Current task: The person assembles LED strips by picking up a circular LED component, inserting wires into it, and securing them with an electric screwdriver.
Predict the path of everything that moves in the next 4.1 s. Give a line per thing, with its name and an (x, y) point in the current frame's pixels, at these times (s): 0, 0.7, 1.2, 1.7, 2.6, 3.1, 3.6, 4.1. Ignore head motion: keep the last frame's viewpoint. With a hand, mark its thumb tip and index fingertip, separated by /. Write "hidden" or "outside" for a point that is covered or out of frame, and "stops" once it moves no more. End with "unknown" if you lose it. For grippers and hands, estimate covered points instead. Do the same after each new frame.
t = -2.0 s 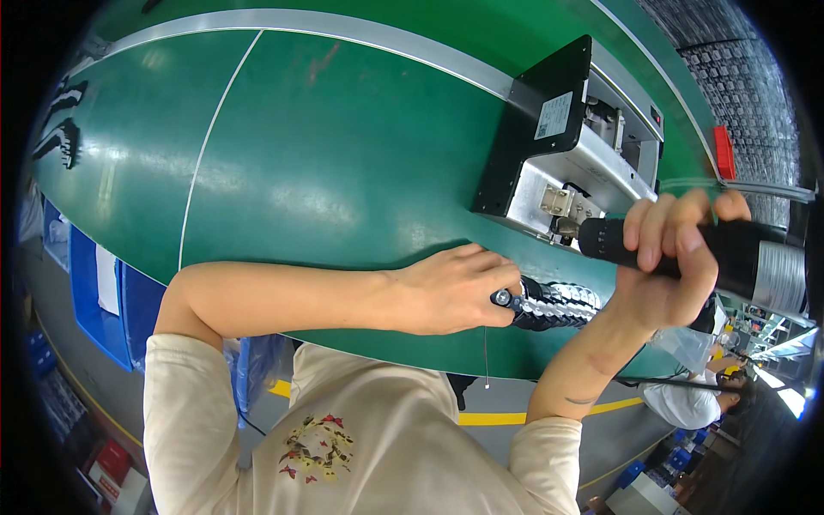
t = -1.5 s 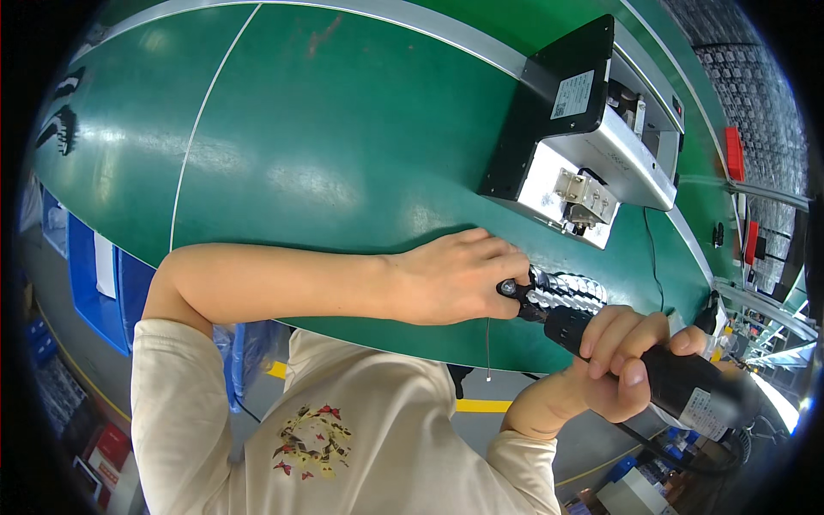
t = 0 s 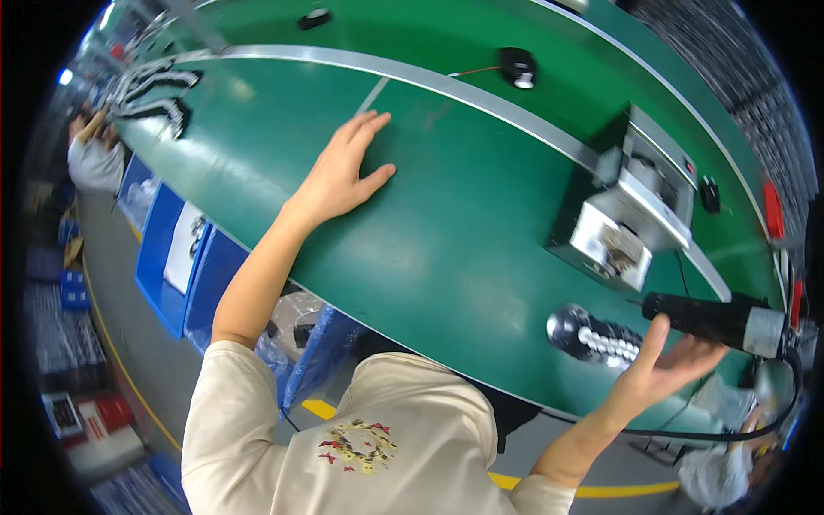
black electric screwdriver: (711, 322) hidden hidden hidden hidden (721, 308) stops
long overlapping stack of black and silver discs: (165, 113) (165, 113) (165, 113) (174, 116) (189, 123) (275, 146) (417, 231) (467, 261)
left hand: (388, 166)/(385, 116) (199, 158)/(195, 150) (186, 157)/(169, 133) (178, 160)/(157, 143) (181, 148)/(171, 140) (196, 128)/(193, 109) (427, 285)/(499, 219) (495, 314)/(558, 278)
right hand: (670, 317)/(734, 325) (297, 202)/(294, 147) (194, 143)/(206, 95) (190, 129)/(199, 92) (219, 136)/(223, 101) (326, 192)/(327, 127) (468, 340)/(503, 274) (646, 402)/(689, 373)

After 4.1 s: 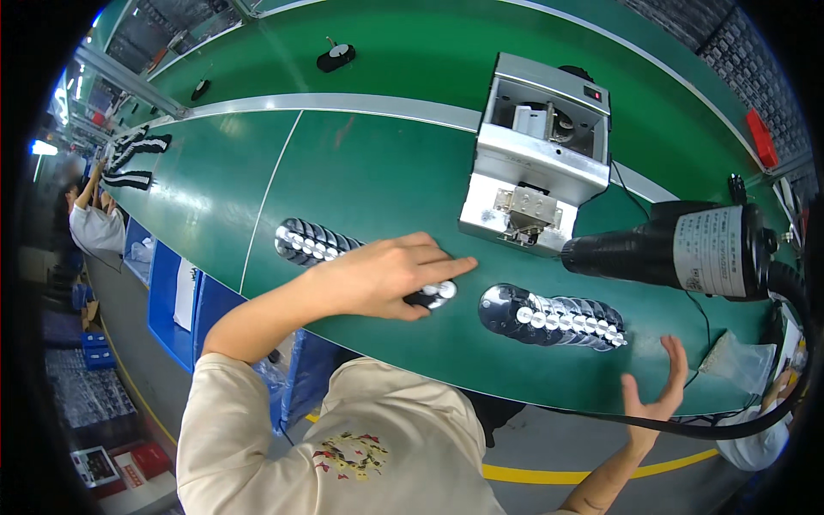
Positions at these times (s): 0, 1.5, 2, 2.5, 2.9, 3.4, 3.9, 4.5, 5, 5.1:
black electric screwdriver: (667, 252) (667, 252) (667, 252) (677, 264) (689, 300) (676, 320) (668, 300) (621, 193) (550, 280) (542, 273)
round black component with red wire: (336, 57) (336, 57) (396, 60) (398, 259) (417, 271) (453, 283) (462, 286) (462, 294) stops
long overlapping stack of black and silver discs: (363, 264) (506, 290) stops
left hand: (419, 308)/(473, 262) (386, 164)/(386, 151) (390, 61)/(379, 53) (378, 229)/(382, 222) (396, 291)/(403, 285) (439, 307)/(453, 303) (450, 308)/(450, 303) (450, 315)/(452, 309) (445, 316)/(462, 313) (445, 316)/(460, 311)
right hand: (628, 377)/(675, 337) (647, 431)/(702, 384) (603, 323)/(719, 281) (658, 258)/(699, 190) (675, 306)/(715, 233) (657, 340)/(701, 251) (671, 304)/(710, 209) (614, 170)/(634, 107) (524, 279)/(600, 222) (516, 268)/(591, 215)

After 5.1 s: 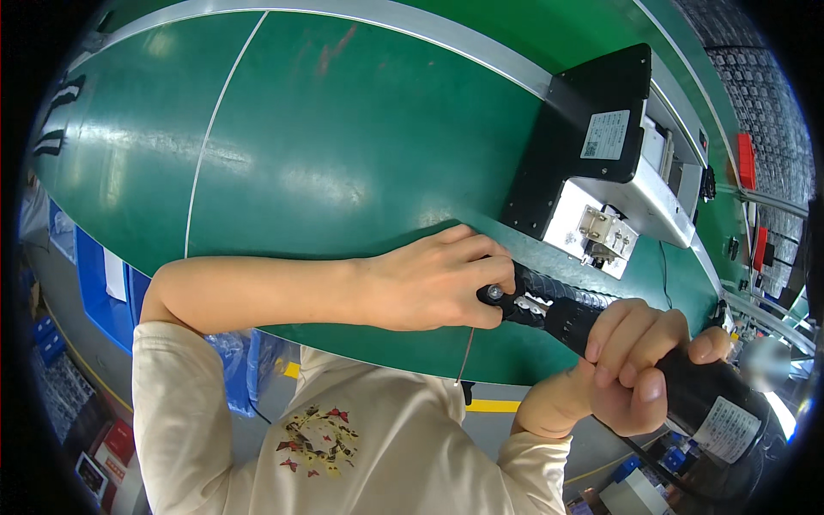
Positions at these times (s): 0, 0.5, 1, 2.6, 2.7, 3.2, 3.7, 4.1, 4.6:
black electric screwdriver: (653, 368) (643, 355) (710, 358) (598, 415) (600, 413) (684, 407) (677, 391) (682, 400) (682, 405)
round black component with red wire: (498, 294) (499, 294) (494, 295) (508, 300) (507, 294) (469, 214) (666, 59) stops
round black component with red wire: hidden hidden hidden hidden hidden hidden outside (420, 128) (460, 228)
left hand: (470, 318)/(490, 315) (471, 320)/(489, 317) (465, 315)/(487, 315) (464, 332)/(490, 323) (464, 332)/(489, 322) (428, 203)/(463, 187) outside (377, 75)/(373, 73) (404, 237)/(420, 233)
right hand: (649, 378)/(708, 341) (609, 350)/(670, 332) (726, 366)/(781, 320) (557, 401)/(611, 389) (554, 394)/(611, 382) (666, 420)/(734, 385) (648, 393)/(714, 355) (650, 396)/(716, 359) (642, 402)/(717, 367)

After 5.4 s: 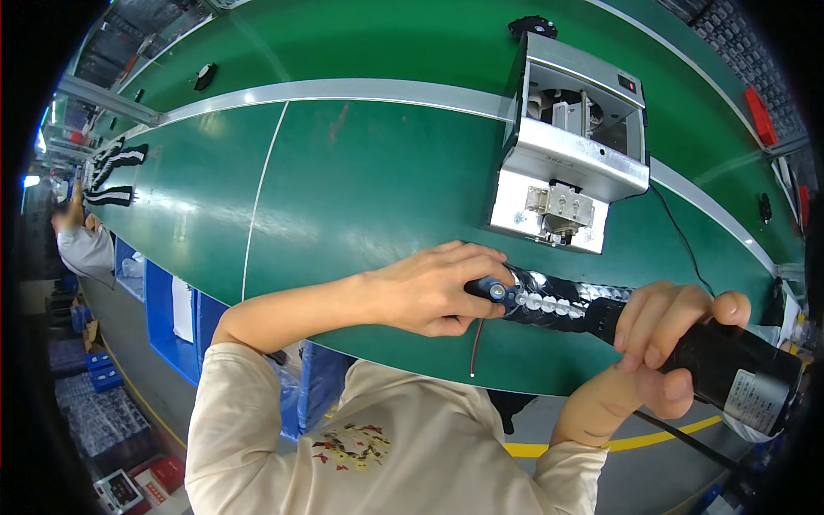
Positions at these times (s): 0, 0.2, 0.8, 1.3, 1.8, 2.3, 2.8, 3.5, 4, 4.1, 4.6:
black electric screwdriver: (691, 353) (693, 341) (679, 218) (631, 307) (606, 311) (695, 273) (672, 226) (585, 362) (583, 353) (639, 371) (702, 350)
round black component with red wire: (492, 291) (493, 288) (492, 285) (491, 286) (492, 285) (492, 290) (491, 290) (495, 291) (491, 291) (487, 286) (432, 130)
left hand: (473, 315)/(497, 313) (476, 317)/(495, 315) (486, 323)/(500, 320) (488, 324)/(501, 319) (486, 321)/(503, 320) (486, 322)/(503, 319) (487, 323)/(501, 320) (488, 327)/(505, 320) (483, 325)/(506, 319) (481, 321)/(507, 313) (411, 163)/(417, 123)
right hand: (646, 390)/(727, 298) (668, 396)/(751, 265) (680, 197)/(703, 130) (615, 309)/(682, 259) (551, 304)/(604, 278) (703, 266)/(755, 184) (662, 223)/(691, 165) (553, 359)/(613, 331) (549, 360)/(611, 322) (627, 394)/(705, 336) (670, 351)/(719, 306)

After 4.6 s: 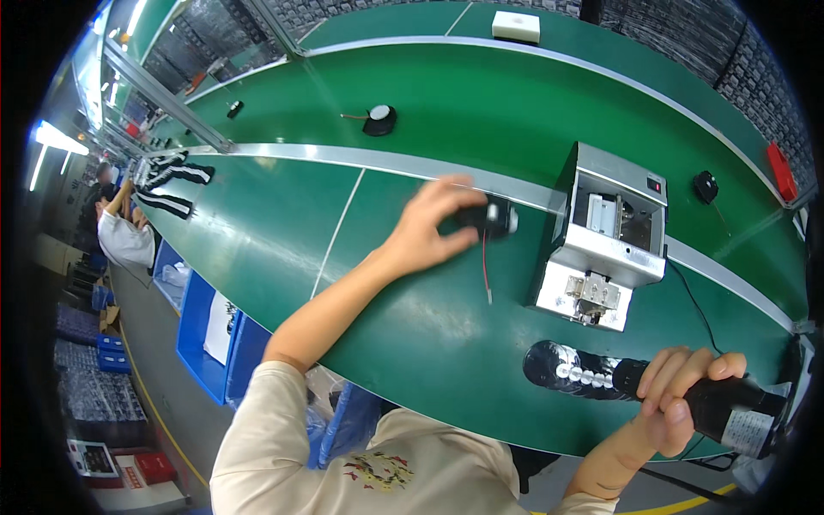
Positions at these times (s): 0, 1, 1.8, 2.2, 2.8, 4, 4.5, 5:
black electric screwdriver: (702, 402) (699, 386) (701, 384) (697, 385) (689, 317) (660, 305) (647, 373) (634, 379)
round black component with red wire: (487, 216) (715, 187) stops
round black component with red wire: (379, 120) (419, 214) (526, 359) (532, 363) (539, 368) (546, 374) (554, 375) (559, 376)
left hand: (461, 238)/(470, 203) (402, 181)/(404, 194) (512, 383)/(528, 380) (519, 388)/(537, 383) (523, 389)/(533, 385) (526, 393)/(536, 388) stops
right hand: (673, 404)/(719, 362) (656, 382)/(694, 332) (659, 389)/(699, 326) (659, 390)/(701, 326) (702, 313)/(723, 230) (657, 309)/(693, 253) (635, 380)/(686, 337) (594, 382)/(643, 352)

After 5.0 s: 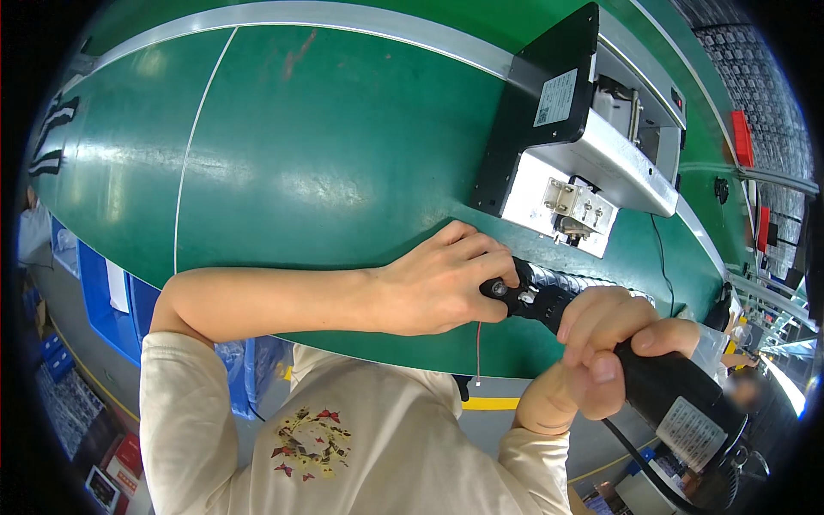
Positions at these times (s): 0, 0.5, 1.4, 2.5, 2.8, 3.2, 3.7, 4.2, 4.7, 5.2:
black electric screwdriver: (640, 367) (690, 362) (630, 378) (673, 344) (684, 319) (679, 328) (671, 324) (680, 307) (691, 286) (700, 331)
round black component with red wire: (503, 288) (496, 289) (498, 288) (497, 288) (494, 294) (403, 188) outside stops
round black component with red wire: hidden hidden hidden hidden hidden hidden hidden hidden (200, 264) (416, 274)
left hand: (478, 317)/(486, 314) (473, 314)/(491, 312) (468, 311)/(487, 316) (465, 312)/(489, 312) (455, 314)/(489, 307) (366, 192)/(408, 148) outside outside (316, 79)/(318, 67) (385, 240)/(404, 229)
right hand: (593, 359)/(652, 335) (708, 373)/(770, 321) (609, 382)/(673, 360) (663, 325)/(711, 302) (675, 295)/(708, 279) (668, 308)/(704, 289) (659, 305)/(691, 282) (664, 317)/(695, 296) (684, 276)/(711, 230) (684, 321)/(720, 272)

